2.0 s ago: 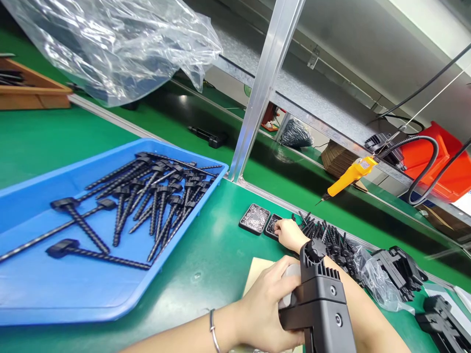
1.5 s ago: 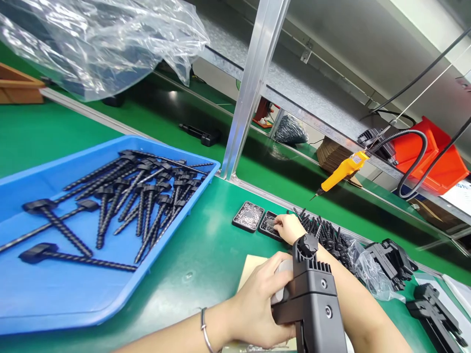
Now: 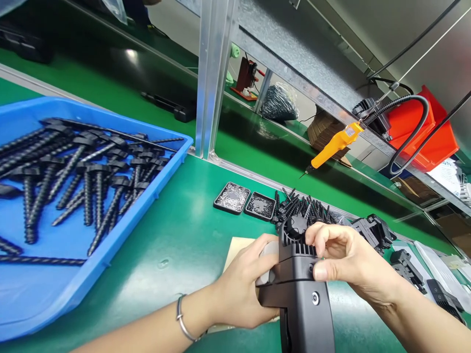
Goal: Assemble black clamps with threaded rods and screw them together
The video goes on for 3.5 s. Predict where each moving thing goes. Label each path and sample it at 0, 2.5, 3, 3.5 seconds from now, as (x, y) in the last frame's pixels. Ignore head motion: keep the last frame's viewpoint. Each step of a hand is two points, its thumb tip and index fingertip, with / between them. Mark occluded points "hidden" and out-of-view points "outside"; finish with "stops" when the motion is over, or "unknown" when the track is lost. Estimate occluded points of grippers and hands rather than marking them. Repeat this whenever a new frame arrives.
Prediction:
orange electric screwdriver: (336, 145) hidden hidden (430, 255)

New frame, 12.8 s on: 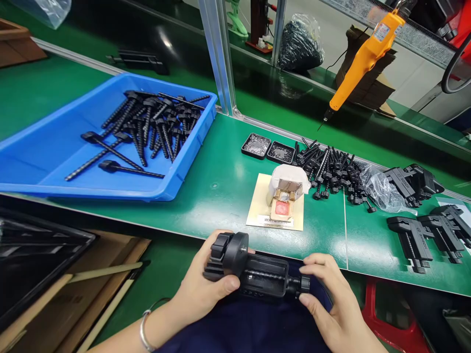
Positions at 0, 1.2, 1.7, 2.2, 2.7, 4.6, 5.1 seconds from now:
black plastic clamp: (249, 268) (248, 267) (249, 268) (249, 267) (249, 267) hidden (241, 250)
black threaded rod with knob: (280, 279) (276, 277) (276, 279) (273, 277) (272, 277) hidden (267, 258)
right hand: (303, 293)/(301, 273) (300, 292)/(294, 273) (295, 288)/(292, 286) (295, 290)/(291, 277) (291, 291)/(288, 279) unknown

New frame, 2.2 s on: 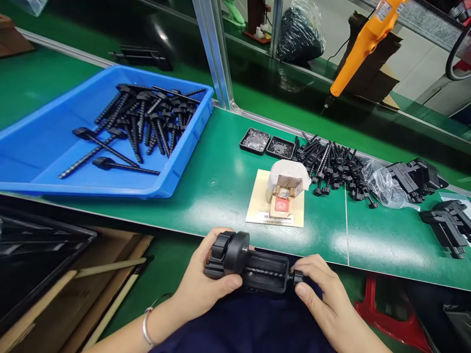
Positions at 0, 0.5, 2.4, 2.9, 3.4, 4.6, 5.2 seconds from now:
black plastic clamp: (249, 265) (249, 265) hidden (241, 247) (255, 245) (301, 185) (300, 188)
black threaded rod with knob: (274, 275) (273, 275) hidden (268, 254) hidden hidden hidden

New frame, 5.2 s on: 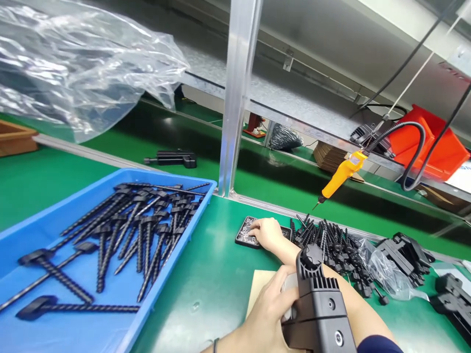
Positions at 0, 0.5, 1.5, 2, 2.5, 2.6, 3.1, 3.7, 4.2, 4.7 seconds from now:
black plastic clamp: (322, 312) (317, 318) (325, 321) (327, 315) (327, 314) (328, 313) (328, 311) (328, 317) (328, 325) (328, 327)
left hand: (315, 346)/(320, 296) (313, 337)/(325, 291) (312, 334)/(318, 305) (324, 352)/(316, 308) (317, 342)/(310, 314) (318, 343)/(313, 312) (316, 343)/(316, 309) (316, 336)/(316, 309) (309, 328)/(316, 305) (311, 324)/(319, 298)
right hand: (247, 231)/(251, 231) (274, 214)/(275, 219) (294, 235)/(292, 238) (271, 240)/(276, 241) (276, 236)/(279, 236) (274, 240)/(276, 239) (274, 234)/(279, 236) (343, 278)/(340, 275) (338, 314)/(336, 317) (328, 317)/(335, 303)

